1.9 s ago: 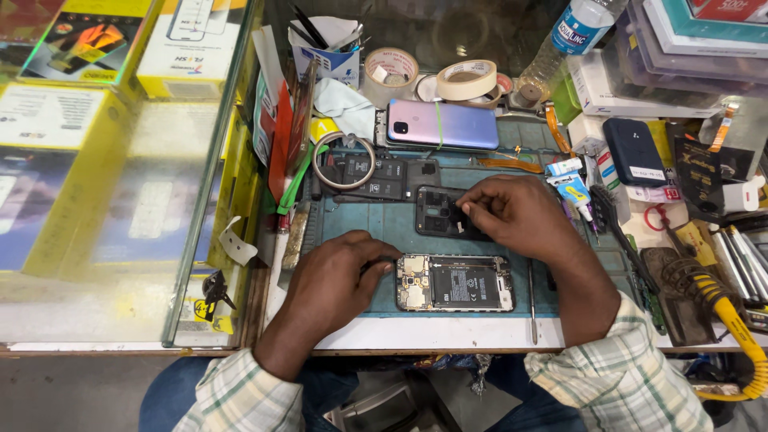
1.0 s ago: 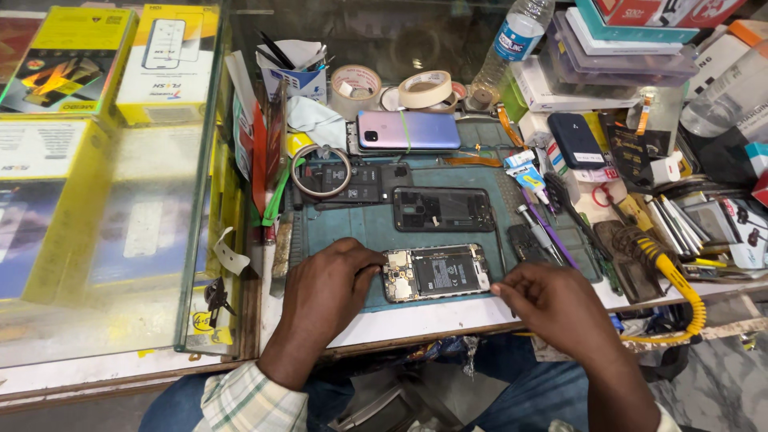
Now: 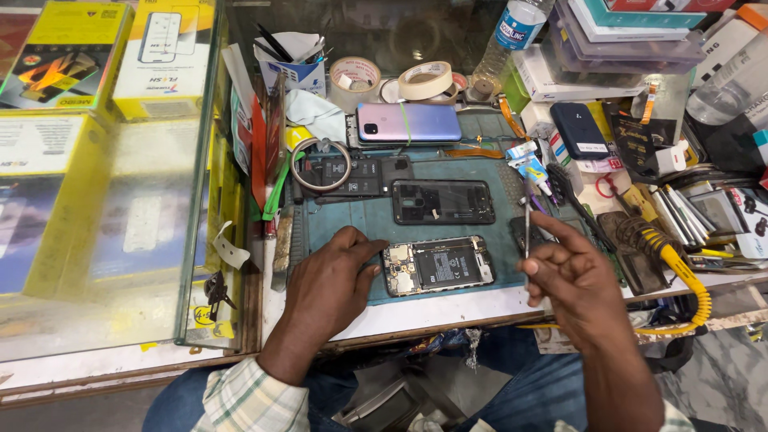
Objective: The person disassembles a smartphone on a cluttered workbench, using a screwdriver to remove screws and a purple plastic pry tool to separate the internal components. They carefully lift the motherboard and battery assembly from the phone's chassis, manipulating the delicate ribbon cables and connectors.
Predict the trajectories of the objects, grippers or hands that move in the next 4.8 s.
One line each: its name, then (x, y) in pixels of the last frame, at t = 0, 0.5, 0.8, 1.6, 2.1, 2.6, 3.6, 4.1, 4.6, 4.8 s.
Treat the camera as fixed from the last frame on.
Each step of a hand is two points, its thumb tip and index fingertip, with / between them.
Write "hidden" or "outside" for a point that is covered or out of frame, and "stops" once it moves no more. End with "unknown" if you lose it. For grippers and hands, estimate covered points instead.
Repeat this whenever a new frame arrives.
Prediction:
thin metal pry tool: (527, 240) (478, 221) (472, 220) (467, 226) (453, 249) (440, 299) (467, 272) (470, 271) (472, 260) (474, 252)
right hand: (527, 267)/(531, 229) (444, 238)/(433, 237) (429, 252)/(426, 248) (423, 255)/(421, 253) (422, 263)/(420, 252) (406, 285)/(408, 276) (423, 275)/(424, 263) (421, 275)/(423, 264) (424, 271)/(423, 262) (424, 267)/(424, 259)

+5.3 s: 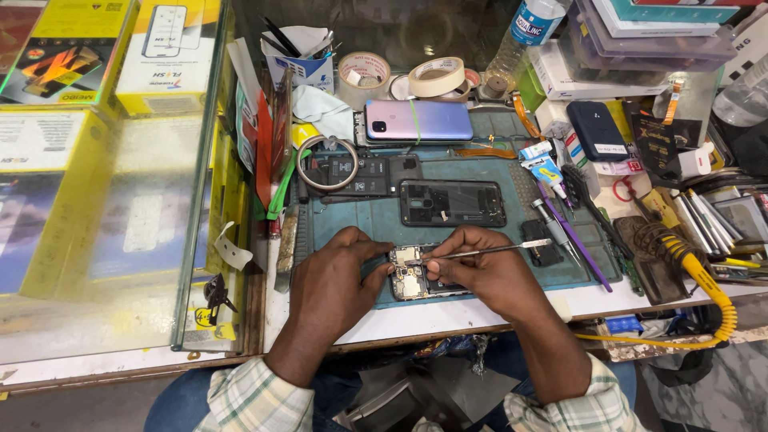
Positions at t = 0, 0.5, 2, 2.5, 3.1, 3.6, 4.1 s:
thin metal pry tool: (482, 252) (478, 249) (511, 268) (503, 270) (499, 266) (479, 254) (478, 256)
left hand: (389, 269)/(390, 248) (388, 271)/(389, 250) (380, 264)/(399, 261) (396, 261)/(407, 261) (400, 265)/(406, 257) (393, 264)/(394, 255) (391, 262)/(395, 253)
right hand: (433, 264)/(433, 259) (432, 261)/(436, 258) (456, 260)/(461, 256) (449, 264)/(454, 259) (449, 264)/(450, 258) (429, 262)/(426, 255) (428, 264)/(425, 258)

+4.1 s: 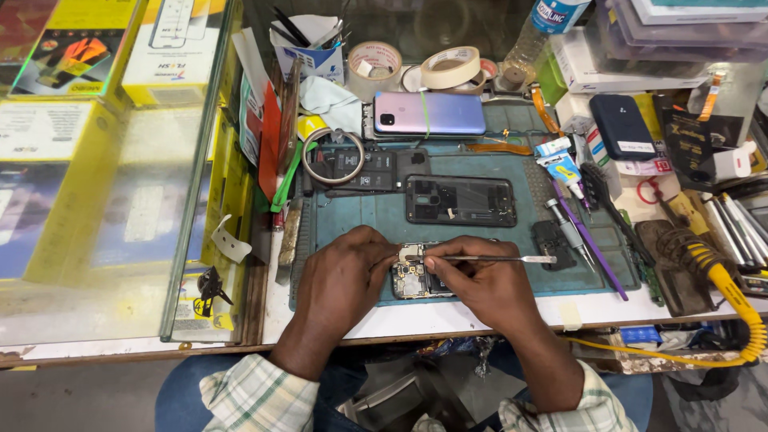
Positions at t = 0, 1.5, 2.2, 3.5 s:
thin metal pry tool: (484, 258) (482, 283) (493, 286) (496, 281)

